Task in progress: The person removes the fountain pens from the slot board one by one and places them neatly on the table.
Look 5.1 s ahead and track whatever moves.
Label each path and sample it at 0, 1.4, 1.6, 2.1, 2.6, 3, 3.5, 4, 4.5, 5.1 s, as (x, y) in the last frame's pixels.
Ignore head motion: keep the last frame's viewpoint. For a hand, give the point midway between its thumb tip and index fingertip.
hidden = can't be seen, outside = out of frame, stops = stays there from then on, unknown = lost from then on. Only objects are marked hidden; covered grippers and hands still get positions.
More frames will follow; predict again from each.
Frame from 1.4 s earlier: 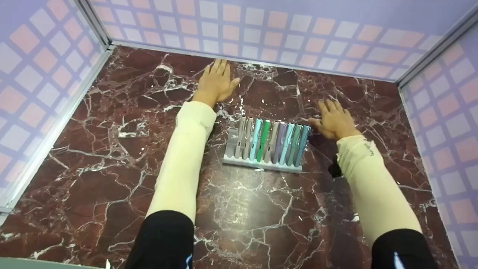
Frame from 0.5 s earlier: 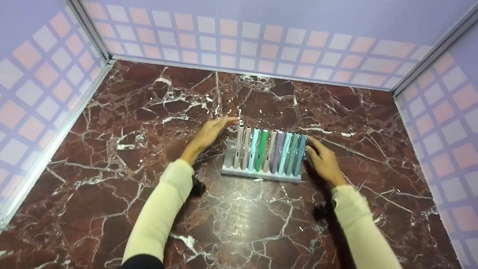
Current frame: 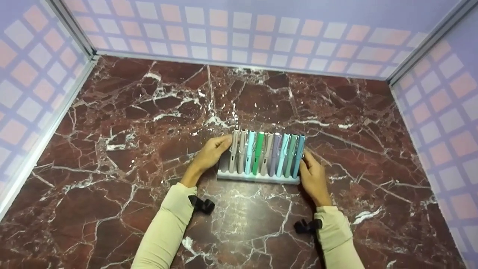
right hand: (298, 150) (292, 159) (292, 159) (292, 159) (291, 159) (291, 159) (292, 160) (296, 157) stops

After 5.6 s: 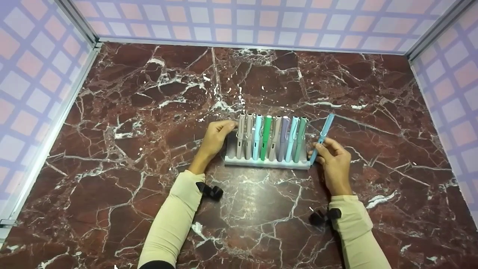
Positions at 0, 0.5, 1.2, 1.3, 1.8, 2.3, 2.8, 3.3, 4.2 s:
blue fountain pen: (321, 139) (327, 140) (330, 142) (331, 142) (332, 144) (330, 148) (330, 153) (330, 157) (330, 164)
right hand: (314, 140) (319, 140) (322, 141) (324, 142) (325, 144) (323, 148) (323, 152) (323, 156) (322, 165)

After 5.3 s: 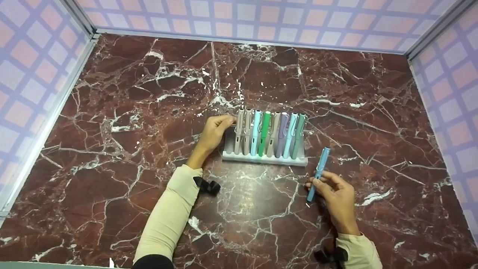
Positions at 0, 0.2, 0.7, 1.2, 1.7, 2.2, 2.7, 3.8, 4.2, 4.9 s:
blue fountain pen: (318, 174) (317, 175) (301, 175) (296, 176) (284, 175) (272, 176) (258, 177) (226, 175) (230, 192) (228, 192)
right hand: (311, 174) (310, 175) (296, 175) (289, 176) (277, 176) (264, 177) (251, 179) (222, 177) (226, 193) (225, 192)

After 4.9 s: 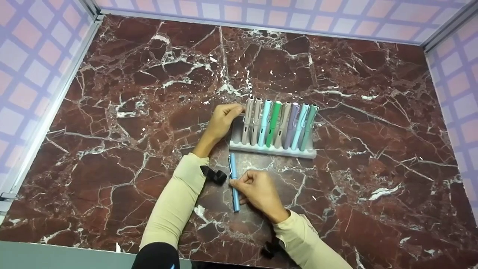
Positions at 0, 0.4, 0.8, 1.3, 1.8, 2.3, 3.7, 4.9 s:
sage green fountain pen: (308, 129) (308, 129) (308, 129) (308, 129) (308, 129) (308, 128) (320, 131) (330, 133)
right hand: (231, 182) (230, 180) (228, 179) (238, 171) (296, 143) (302, 129) (308, 132) (319, 132)

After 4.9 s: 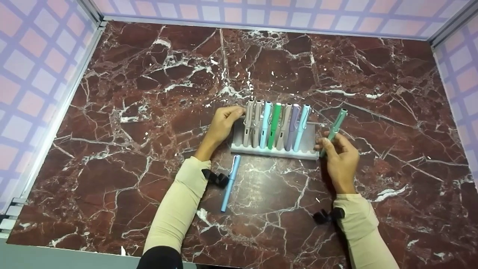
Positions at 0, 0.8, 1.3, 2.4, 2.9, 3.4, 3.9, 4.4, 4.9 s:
sage green fountain pen: (333, 134) (341, 135) (340, 139) (339, 147) (338, 150) (337, 153) (334, 153) (331, 152) (319, 152)
right hand: (321, 133) (328, 135) (328, 139) (327, 146) (326, 149) (326, 153) (322, 153) (320, 152) (309, 154)

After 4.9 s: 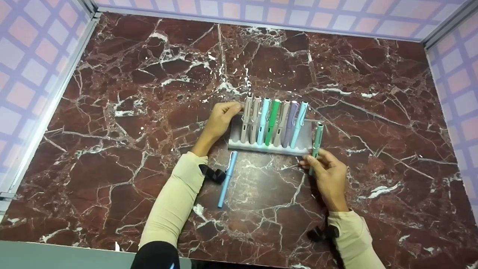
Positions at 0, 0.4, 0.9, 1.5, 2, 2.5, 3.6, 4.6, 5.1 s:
sage green fountain pen: (316, 149) (303, 150) (290, 149) (266, 145) (250, 144) (245, 144) (238, 178) stops
right hand: (305, 151) (294, 152) (280, 150) (258, 148) (243, 147) (238, 147) (230, 180) stops

